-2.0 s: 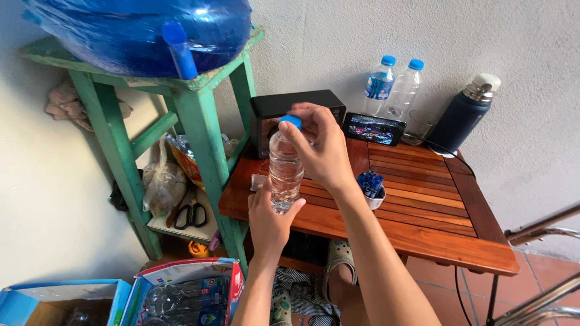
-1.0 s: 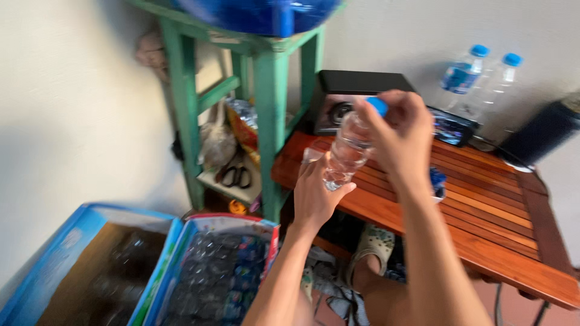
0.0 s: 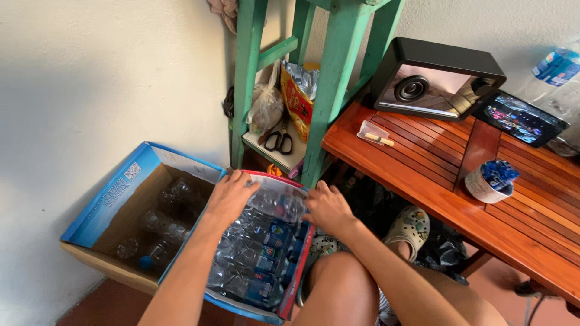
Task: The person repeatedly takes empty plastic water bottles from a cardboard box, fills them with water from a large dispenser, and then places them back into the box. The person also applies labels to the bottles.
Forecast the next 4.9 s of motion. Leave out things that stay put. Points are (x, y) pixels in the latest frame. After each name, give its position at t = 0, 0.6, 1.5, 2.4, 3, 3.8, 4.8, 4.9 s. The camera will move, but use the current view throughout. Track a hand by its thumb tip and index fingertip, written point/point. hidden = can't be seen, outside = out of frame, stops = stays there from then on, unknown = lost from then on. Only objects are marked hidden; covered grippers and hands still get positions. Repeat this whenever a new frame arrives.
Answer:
clear water bottle with blue cap: (275, 201) (277, 211) (477, 124) (490, 127) stops
blue printed bottle label: hidden hidden hidden (521, 182) (529, 186) (484, 172) (505, 139) (506, 140)
left hand: (242, 200)/(257, 186) (257, 215)/(272, 192) (488, 159)/(457, 123) (523, 206)/(538, 189) (536, 196)/(527, 170) (482, 162)/(478, 156) (448, 128)/(440, 124) (460, 133)/(453, 128)
right hand: (302, 220)/(311, 207) (336, 174)/(339, 168) (549, 195)/(554, 186) (516, 193)/(526, 193) (530, 191)/(536, 177) (485, 177)/(493, 153) (495, 144)/(511, 138) (491, 141)/(506, 138)

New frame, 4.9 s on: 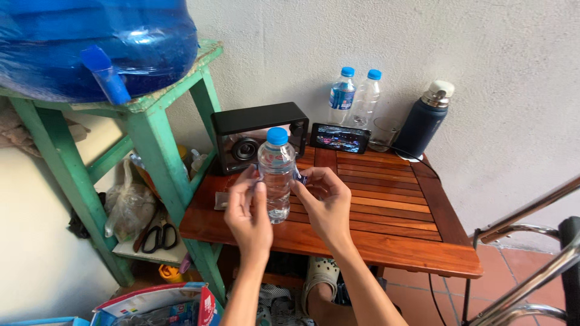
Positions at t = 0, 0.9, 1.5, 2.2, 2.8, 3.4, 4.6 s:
clear water bottle with blue cap: (276, 175) (275, 169) (278, 169) (279, 169) (282, 169) (285, 166) (268, 176)
blue printed bottle label: (298, 177) (274, 172) (277, 174) (278, 177) (281, 177) (282, 174) (265, 185)
left hand: (263, 185)/(259, 182) (273, 184)/(272, 181) (280, 185)/(280, 181) (288, 187)/(260, 161) (288, 186)/(265, 166) (279, 188)/(269, 166) (275, 198)/(253, 174)
right hand: (287, 183)/(297, 175) (280, 182)/(284, 174) (291, 180)/(294, 169) (293, 180)/(298, 171) (288, 187)/(294, 175) (274, 191)/(293, 174) (289, 176)/(288, 177)

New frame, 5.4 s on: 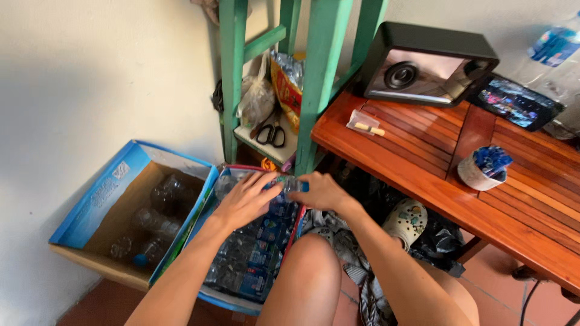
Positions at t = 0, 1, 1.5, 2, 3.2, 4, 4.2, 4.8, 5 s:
blue printed bottle label: (279, 185) (279, 198) (273, 197) (273, 195) hidden (279, 199) stops
clear unlabelled plastic bottle: (158, 224) (158, 224) (158, 224) (158, 224) (158, 223) (191, 112) (323, 112) (435, 135) (482, 157)
blue bottle cap: hidden hidden hidden hidden hidden (115, 101) (254, 146) (423, 76) (504, 126)
left hand: (265, 197)/(284, 184) (270, 209)/(285, 204) (263, 209)/(267, 186) (263, 208)/(267, 186) (173, 238)/(189, 220) (182, 103)/(148, 104) (301, 132)/(280, 121) (435, 145)/(401, 113) (434, 180)/(426, 134)
right hand: (285, 198)/(292, 192) (291, 209)/(290, 187) (281, 214)/(286, 190) (278, 212)/(284, 186) (204, 228)/(195, 191) (265, 124)/(264, 132) (395, 81)/(380, 96) (469, 137)/(458, 127) (488, 124)/(480, 126)

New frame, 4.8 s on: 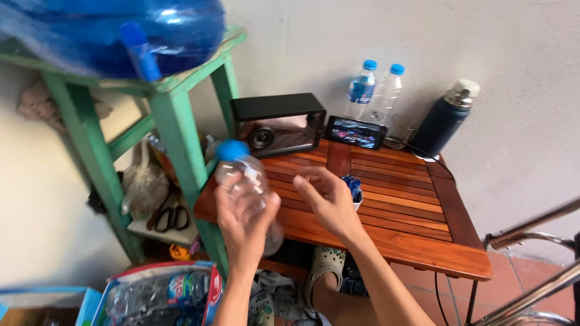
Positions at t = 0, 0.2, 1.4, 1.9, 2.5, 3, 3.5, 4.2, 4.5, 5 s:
clear unlabelled plastic bottle: (249, 199) (287, 207) (219, 205) (165, 153) (150, 149) (155, 149) (167, 149) (176, 148) stops
blue bottle cap: (232, 151) (299, 175) (284, 206) hidden hidden (267, 208) hidden hidden hidden hidden
left hand: (274, 197)/(243, 178) (291, 226)/(267, 190) (240, 204)/(209, 184) (208, 163)/(158, 144) (151, 209)/(159, 192) (163, 202)/(183, 189) (175, 213)/(185, 192) (192, 213)/(200, 194) stops
right hand: (300, 182)/(295, 174) (298, 172)/(299, 173) (280, 213)/(284, 186) (215, 218)/(215, 179) (187, 177)/(192, 152) (128, 32)/(106, 19) (121, 20)/(101, 23) stops

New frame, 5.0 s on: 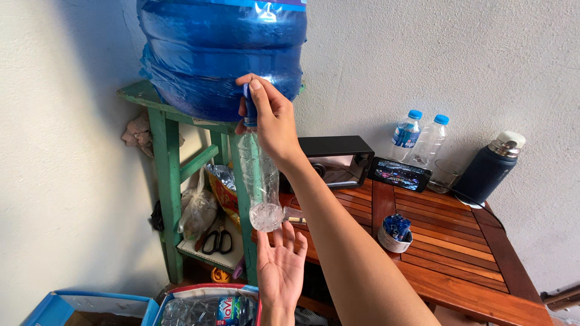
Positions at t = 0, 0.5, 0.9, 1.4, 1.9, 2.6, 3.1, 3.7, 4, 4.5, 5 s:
left hand: (258, 234)/(266, 217) (257, 234)/(262, 216) (256, 234)/(261, 216) (257, 234)/(261, 215) (256, 233)/(260, 216) (254, 233)/(259, 216) (253, 234)/(258, 219) (250, 233)/(254, 220) stops

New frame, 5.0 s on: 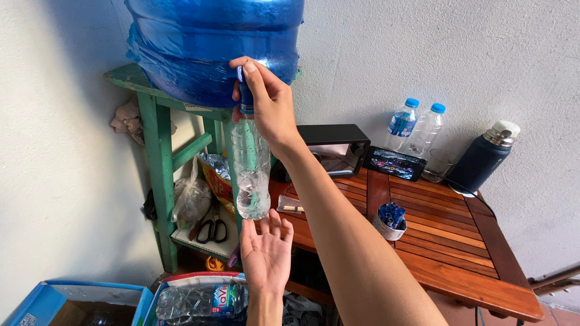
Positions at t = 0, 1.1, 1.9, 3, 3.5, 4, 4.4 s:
blue dispenser tap: (245, 89) (245, 90) (244, 87) (264, 83) (249, 85) (236, 87) (237, 87)
right hand: (247, 65)/(229, 66) (247, 66)/(229, 67) (246, 63)/(229, 65) (267, 59)/(251, 59) (251, 59)/(238, 57) (235, 63)/(221, 64) (236, 62)/(221, 64)

